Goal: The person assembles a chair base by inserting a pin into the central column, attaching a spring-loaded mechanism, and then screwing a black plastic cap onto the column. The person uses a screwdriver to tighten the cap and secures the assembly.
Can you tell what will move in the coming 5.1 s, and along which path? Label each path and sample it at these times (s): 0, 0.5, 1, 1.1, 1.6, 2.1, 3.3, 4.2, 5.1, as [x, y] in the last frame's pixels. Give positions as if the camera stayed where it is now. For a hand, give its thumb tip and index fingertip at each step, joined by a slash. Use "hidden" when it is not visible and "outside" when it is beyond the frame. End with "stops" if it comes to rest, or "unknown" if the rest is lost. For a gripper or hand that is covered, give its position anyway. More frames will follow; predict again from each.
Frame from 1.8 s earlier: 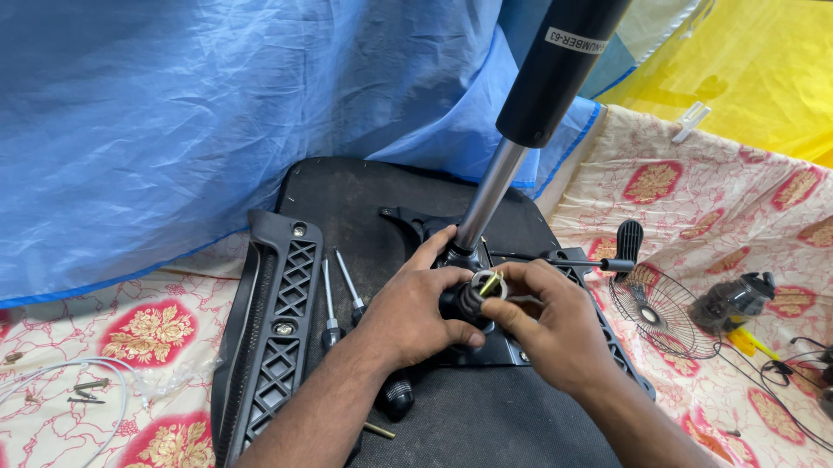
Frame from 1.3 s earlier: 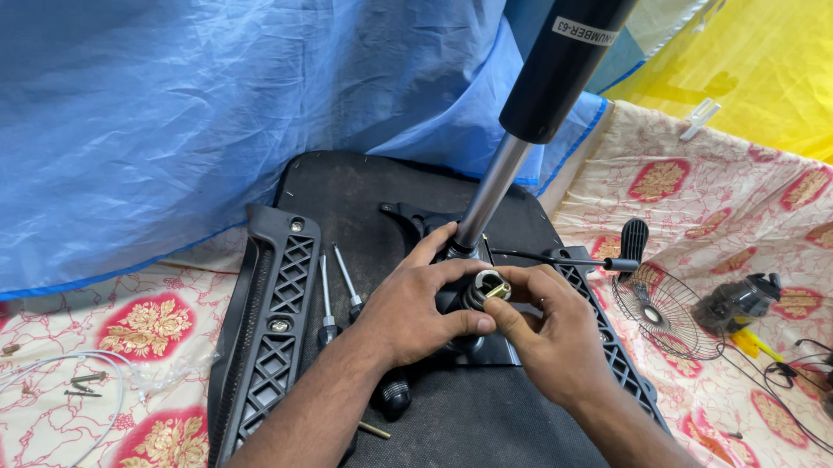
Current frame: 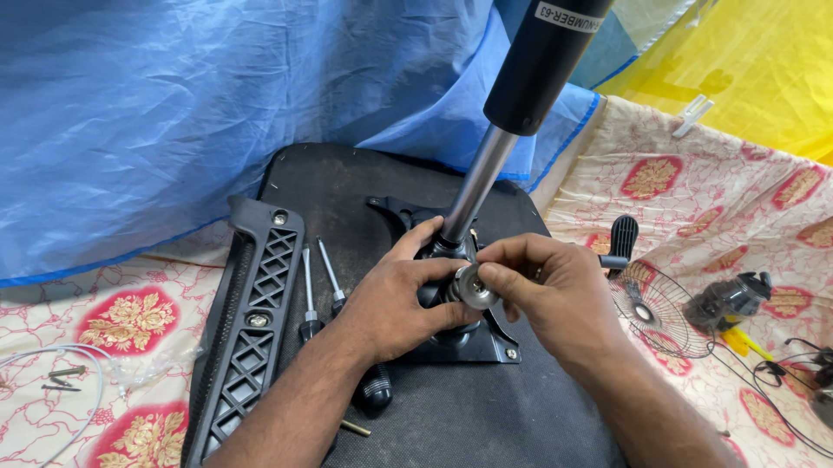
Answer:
brass threaded bolt: [474, 284] [477, 281] [476, 280] [476, 279] [477, 287] [479, 287] [487, 272] [486, 269] [493, 274]
left hand: [478, 322]/[472, 264] [483, 305]/[467, 258] [479, 340]/[465, 264] [476, 345]/[465, 269] [488, 314]/[483, 256] [484, 302]/[481, 263] [485, 292]/[475, 264] [488, 281]/[475, 262] [497, 279]/[483, 271]
right hand: [490, 268]/[486, 259] [483, 265]/[475, 259] [483, 278]/[484, 264] [483, 278]/[486, 267] [485, 287]/[490, 276] [485, 288]/[487, 272] [498, 273]/[492, 259] [490, 303]/[482, 250] [658, 332]/[662, 309]

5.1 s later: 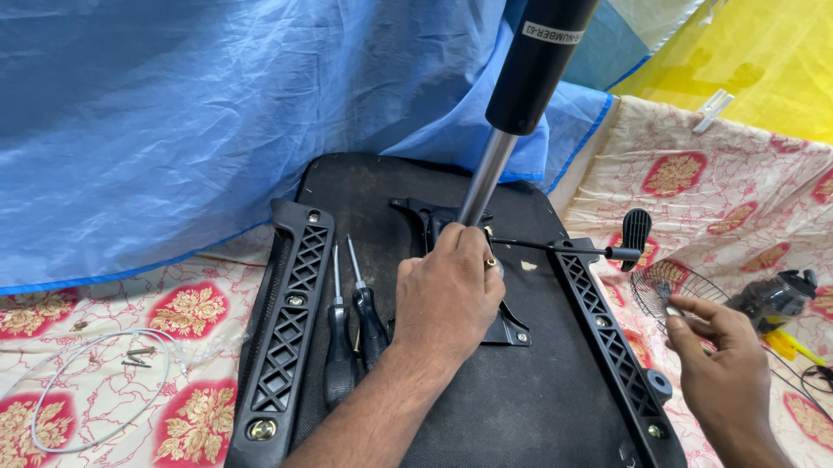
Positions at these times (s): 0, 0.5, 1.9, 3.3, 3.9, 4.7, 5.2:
black plastic tension knob: [659, 386] [659, 386] [648, 272] [457, 276] [465, 277] [460, 287] [459, 277]
left hand: [493, 266]/[481, 260] [493, 267]/[482, 262] [503, 278]/[488, 268] [463, 307]/[425, 229] [465, 305]/[432, 231] [451, 301]/[439, 240] [458, 305]/[439, 237]
right hand: [671, 325]/[677, 302] [600, 398]/[603, 365] [612, 305]/[643, 218] [488, 303]/[480, 229] [502, 301]/[513, 221] [488, 312]/[494, 238] [493, 303]/[486, 230]

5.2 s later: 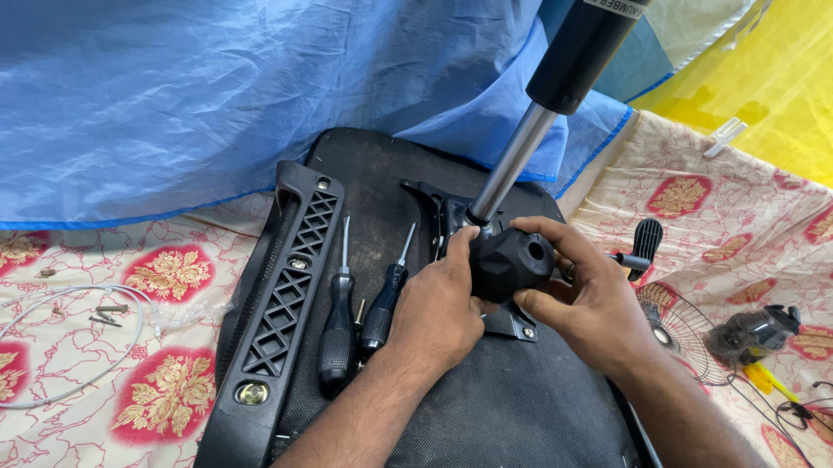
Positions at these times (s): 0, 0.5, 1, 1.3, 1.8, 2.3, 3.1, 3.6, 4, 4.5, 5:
left hand: [478, 301]/[464, 229] [473, 298]/[475, 239] [479, 298]/[474, 241] [478, 300]/[475, 242] [477, 297]/[476, 242] [484, 304]/[479, 234] [520, 318]/[487, 238] [523, 323]/[484, 227] [518, 317]/[489, 233] [528, 331]/[488, 234] [518, 323]/[478, 222]
right hand: [520, 301]/[519, 225] [526, 302]/[509, 229] [515, 299]/[510, 225] [515, 299]/[511, 228] [515, 299]/[520, 230] [510, 300]/[526, 231] [509, 306]/[541, 238] [520, 297]/[528, 237] [513, 294]/[550, 235] [509, 291]/[542, 252] [502, 300]/[527, 235]

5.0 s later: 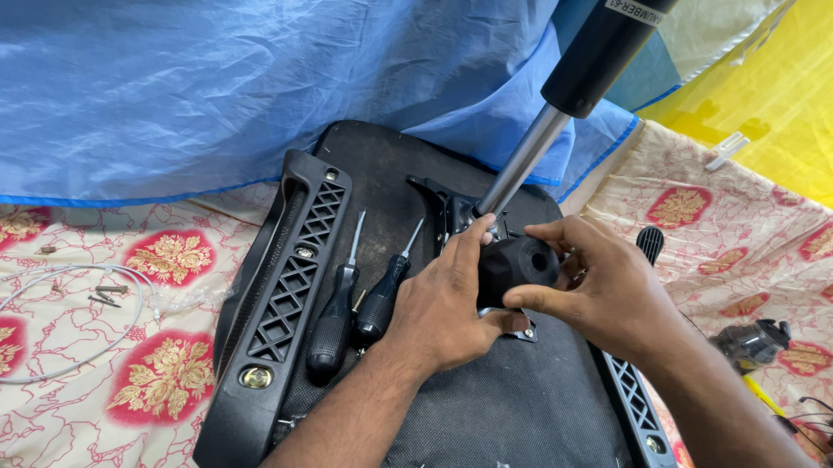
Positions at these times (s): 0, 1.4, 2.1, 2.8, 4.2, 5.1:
black plastic tension knob: [517, 270] [512, 253] [515, 247] [513, 251] stops
left hand: [522, 323]/[487, 222] [521, 299]/[477, 216] [508, 281]/[480, 223] [509, 285]/[486, 217] [497, 281]/[484, 218] [490, 262]/[474, 248]
right hand: [508, 299]/[535, 237] [540, 261]/[542, 217] [533, 244]/[533, 203] [521, 268]/[511, 200] [511, 266]/[534, 225] [530, 276]/[525, 219]

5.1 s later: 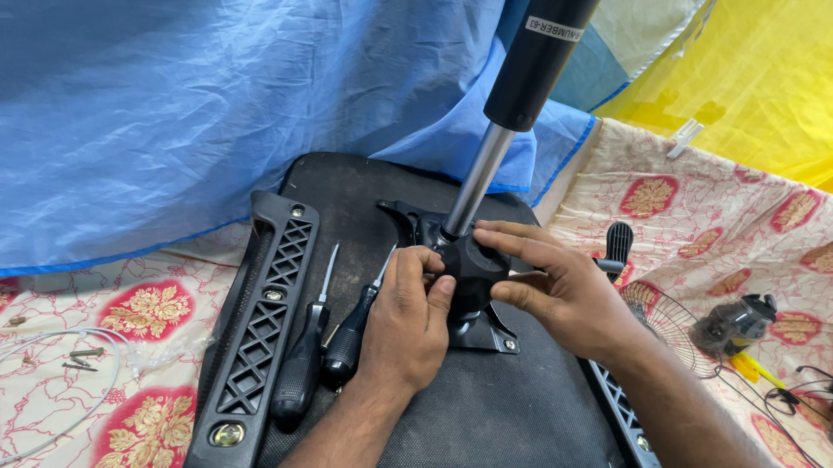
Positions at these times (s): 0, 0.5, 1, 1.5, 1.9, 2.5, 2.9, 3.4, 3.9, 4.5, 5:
black plastic tension knob: [474, 269] [475, 268] [477, 271] [487, 279] [490, 281] [489, 288] [480, 274] [486, 276] [485, 273] [479, 259] [485, 270]
left hand: [455, 277]/[440, 264] [441, 268]/[434, 253] [465, 276]/[440, 250] [463, 281]/[454, 259] [494, 303]/[449, 256] [484, 296]/[449, 262] [494, 318]/[447, 259] [439, 282]/[440, 251] [466, 284]/[446, 254] [483, 294]/[447, 248] [485, 322]/[441, 246]
right hand: [492, 287]/[482, 232] [515, 274]/[511, 242] [494, 289]/[498, 226] [505, 286]/[515, 247] [487, 320]/[509, 259] [511, 318]/[527, 279] [499, 298]/[498, 233] [500, 283]/[476, 216] [503, 278]/[479, 230] [481, 285]/[496, 225] [524, 267]/[467, 249]

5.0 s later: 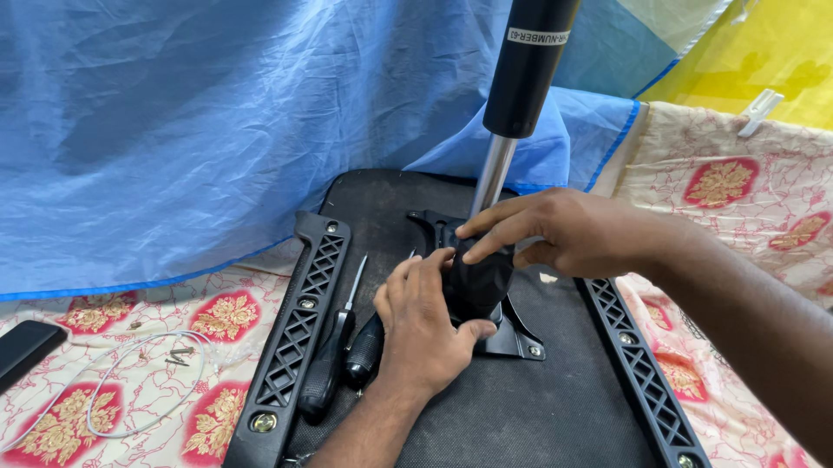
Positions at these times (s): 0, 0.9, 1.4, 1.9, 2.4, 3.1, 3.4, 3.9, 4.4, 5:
left hand: [493, 327]/[446, 252] [482, 331]/[437, 246] [480, 331]/[439, 249] [463, 298]/[445, 266] [474, 304]/[445, 263] [496, 313]/[452, 265] [496, 318]/[458, 254] [492, 314]/[455, 246] stops
right hand: [522, 271]/[461, 255] [497, 242]/[481, 211] [512, 310]/[453, 265] [496, 282]/[505, 225] [498, 296]/[491, 237] [490, 298]/[501, 238] [483, 310]/[504, 245] [475, 289]/[497, 232] [485, 265]/[493, 228] [468, 305]/[450, 236]

